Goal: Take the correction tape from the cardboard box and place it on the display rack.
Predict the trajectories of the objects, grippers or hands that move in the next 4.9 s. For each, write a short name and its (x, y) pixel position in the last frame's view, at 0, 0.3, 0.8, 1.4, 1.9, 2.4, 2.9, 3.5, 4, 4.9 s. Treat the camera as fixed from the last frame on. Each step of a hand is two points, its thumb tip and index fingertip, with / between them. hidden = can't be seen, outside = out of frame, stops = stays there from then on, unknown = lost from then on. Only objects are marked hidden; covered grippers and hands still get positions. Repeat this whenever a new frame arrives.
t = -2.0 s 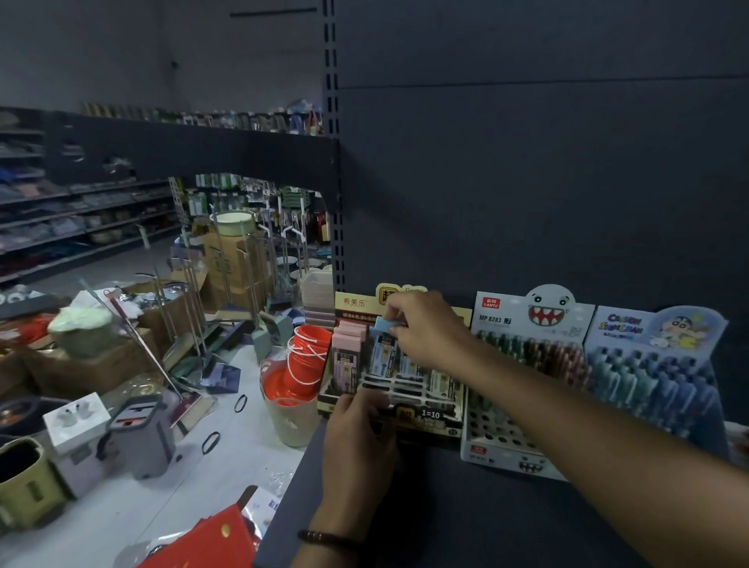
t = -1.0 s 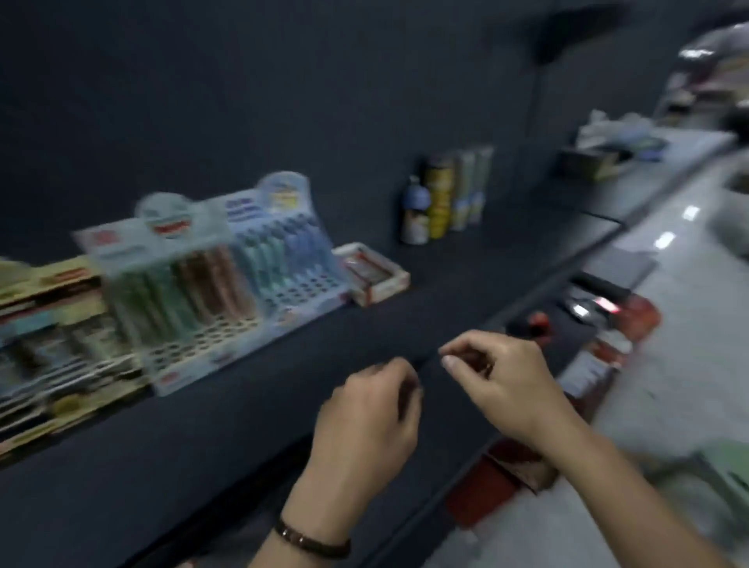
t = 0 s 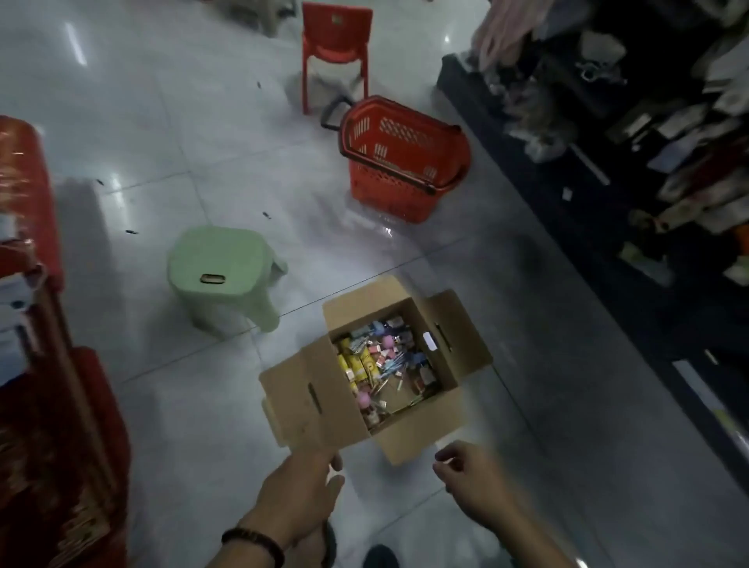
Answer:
teal-capped correction tape pack: (365, 334) (365, 334) (364, 330) (374, 334) (295, 298) hidden hidden hidden hidden hidden
left hand: (343, 475)/(338, 473) (351, 378)/(355, 373) (353, 382)/(353, 361) (346, 347)/(351, 349) (282, 331)/(295, 310) unknown
right hand: (431, 468)/(435, 472) (397, 377)/(397, 379) (364, 331)/(369, 338) (373, 340)/(370, 343) (302, 304)/(294, 249) unknown

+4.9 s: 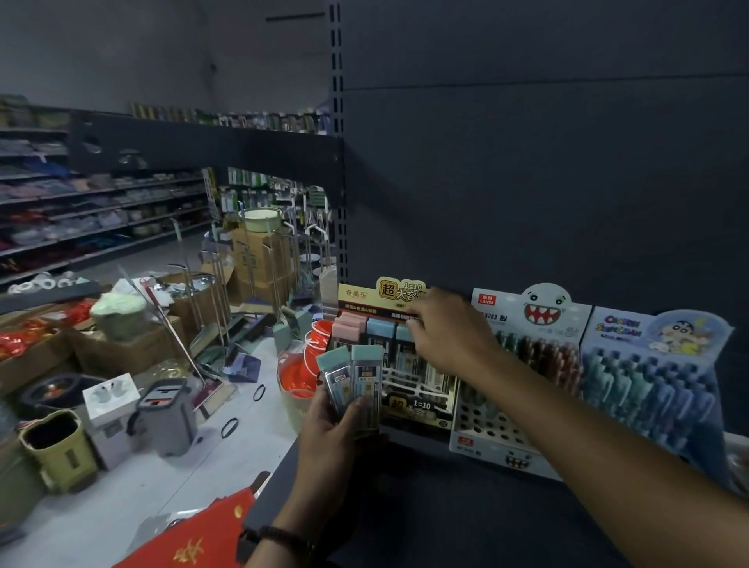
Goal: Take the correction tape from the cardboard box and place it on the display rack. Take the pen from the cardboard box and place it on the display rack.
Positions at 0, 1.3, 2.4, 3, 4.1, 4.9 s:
teal-capped correction tape pack: (338, 379) (409, 349) hidden hidden hidden hidden
teal-capped correction tape pack: (366, 384) (361, 387) (410, 337) (406, 360) hidden hidden
left hand: (362, 399)/(357, 374) (360, 404)/(360, 388) (398, 433)/(393, 373) (402, 441)/(406, 384) unknown
right hand: (408, 321)/(409, 320) (414, 333)/(409, 321) (420, 327)/(413, 308) (412, 340)/(403, 326) unknown

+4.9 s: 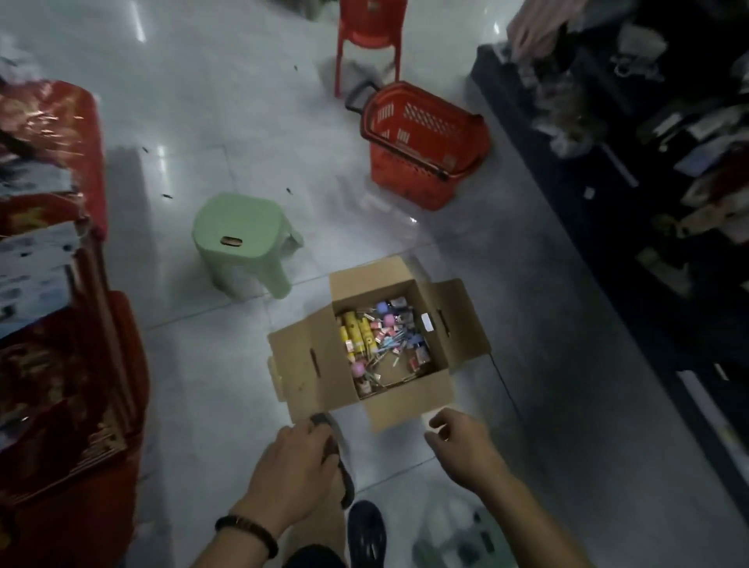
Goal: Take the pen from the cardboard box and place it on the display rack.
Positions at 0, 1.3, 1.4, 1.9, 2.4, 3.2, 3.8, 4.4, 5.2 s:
light blue pen: hidden hidden hidden (404, 324) (381, 252) outside hidden hidden hidden
brown pen: hidden hidden hidden (403, 316) (375, 241) outside hidden hidden hidden
left hand: (335, 446)/(335, 441) (370, 365)/(354, 350) (369, 366)/(354, 351) (379, 339)/(371, 331) (309, 261)/(325, 261) outside unknown
right hand: (424, 433)/(430, 428) (395, 340)/(407, 345) (395, 341)/(405, 346) (392, 327)/(389, 331) (365, 258)/(363, 267) outside unknown

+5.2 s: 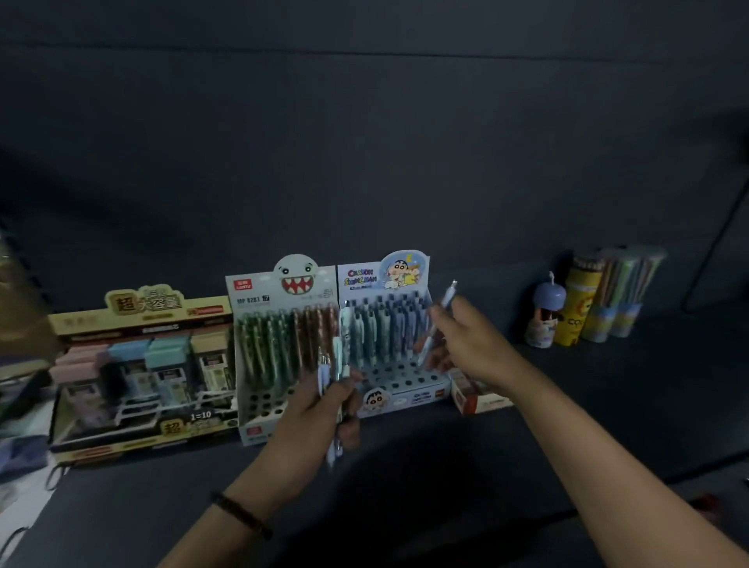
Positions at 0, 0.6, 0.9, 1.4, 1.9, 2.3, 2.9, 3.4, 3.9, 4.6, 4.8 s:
light blue pen: (437, 323) (409, 332) hidden hidden hidden hidden hidden hidden hidden hidden hidden
mint green pen: (346, 345) (351, 347) (351, 350) (357, 353) (370, 333) (365, 338) hidden hidden hidden hidden hidden
mint green pen: (338, 375) (336, 377) (336, 375) (338, 376) (317, 368) (323, 357) (338, 353) (390, 325) (377, 338) hidden hidden
brown pen: (390, 401) (317, 366) (316, 363) (318, 368) (301, 361) (310, 352) (317, 351) (309, 350) (311, 336) (318, 331) (301, 339)
light blue pen: (325, 392) (316, 394) (315, 392) (312, 394) (297, 387) (298, 383) (306, 379) (300, 381) (296, 373) (266, 375) (246, 380)
light blue pen: hidden hidden hidden hidden hidden (297, 406) (302, 404) (301, 409) (304, 421) (278, 424) (258, 429)
left hand: (346, 379)/(360, 383) (342, 386)/(350, 406) (340, 386)/(347, 405) (347, 388)/(349, 407) (319, 386)/(324, 393) (324, 382)/(327, 375) (328, 380)/(331, 384) (314, 377)/(334, 368) (316, 377)/(323, 369) (298, 373)/(313, 378) (281, 381)/(292, 387)
right hand: (431, 309)/(427, 317) (402, 321)/(411, 327) (390, 340)/(407, 349) (351, 330)/(365, 352) (377, 314)/(382, 316) (365, 317)/(370, 318) (358, 319)/(361, 332) (398, 305)/(399, 296) (379, 316)/(382, 308) (332, 298)/(339, 282) (311, 305)/(315, 298)

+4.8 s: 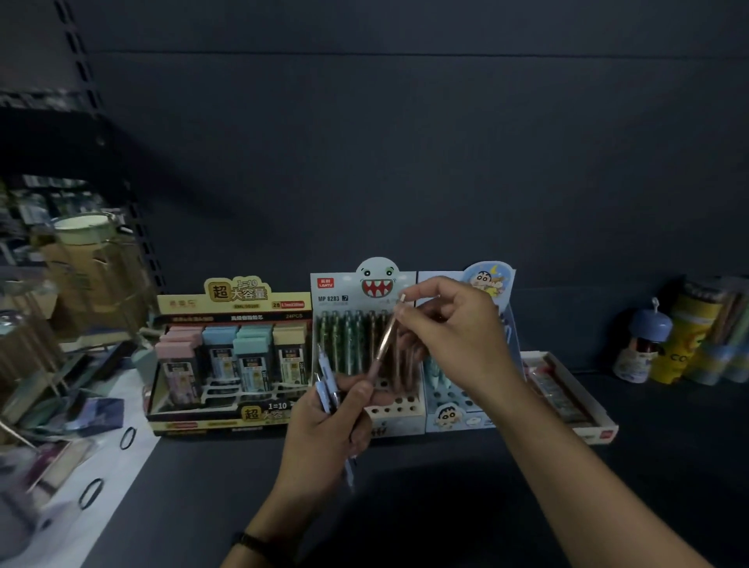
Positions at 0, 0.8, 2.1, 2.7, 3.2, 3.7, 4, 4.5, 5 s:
light blue pen: (328, 377) (314, 371) (495, 389) (531, 340) (502, 344) hidden hidden hidden hidden
light blue pen: (336, 429) (317, 441) (414, 411) (452, 424) (445, 385) (479, 365) (497, 365) (517, 347) (513, 345)
left hand: (360, 383)/(371, 390) (322, 390)/(335, 370) (441, 369)/(436, 397) (446, 398)/(450, 389) (435, 377)/(448, 379) (464, 394)/(481, 378) (481, 397)/(493, 376) (492, 444)/(495, 408) (491, 442)/(493, 405)
right hand: (400, 310)/(403, 303) (381, 323)/(382, 309) (488, 387)/(493, 380) (544, 321)/(555, 303) (502, 327)/(506, 312) (500, 347)/(503, 330) (500, 356)/(511, 321) (523, 323)/(529, 312) (517, 324)/(522, 319)

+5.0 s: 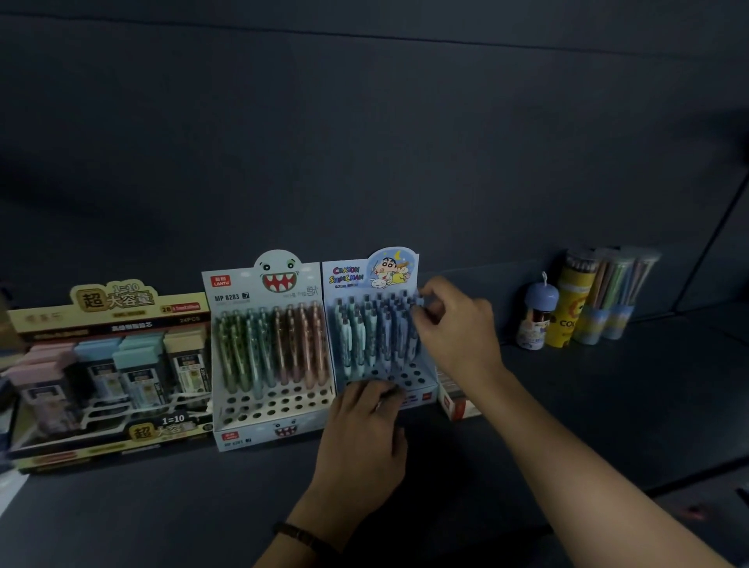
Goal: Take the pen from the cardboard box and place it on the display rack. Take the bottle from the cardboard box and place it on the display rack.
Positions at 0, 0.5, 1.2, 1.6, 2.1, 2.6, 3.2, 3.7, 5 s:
left hand: (399, 424)/(402, 387) (398, 428)/(402, 391) outside unknown
right hand: (419, 307)/(422, 302) (418, 324)/(415, 306) outside unknown

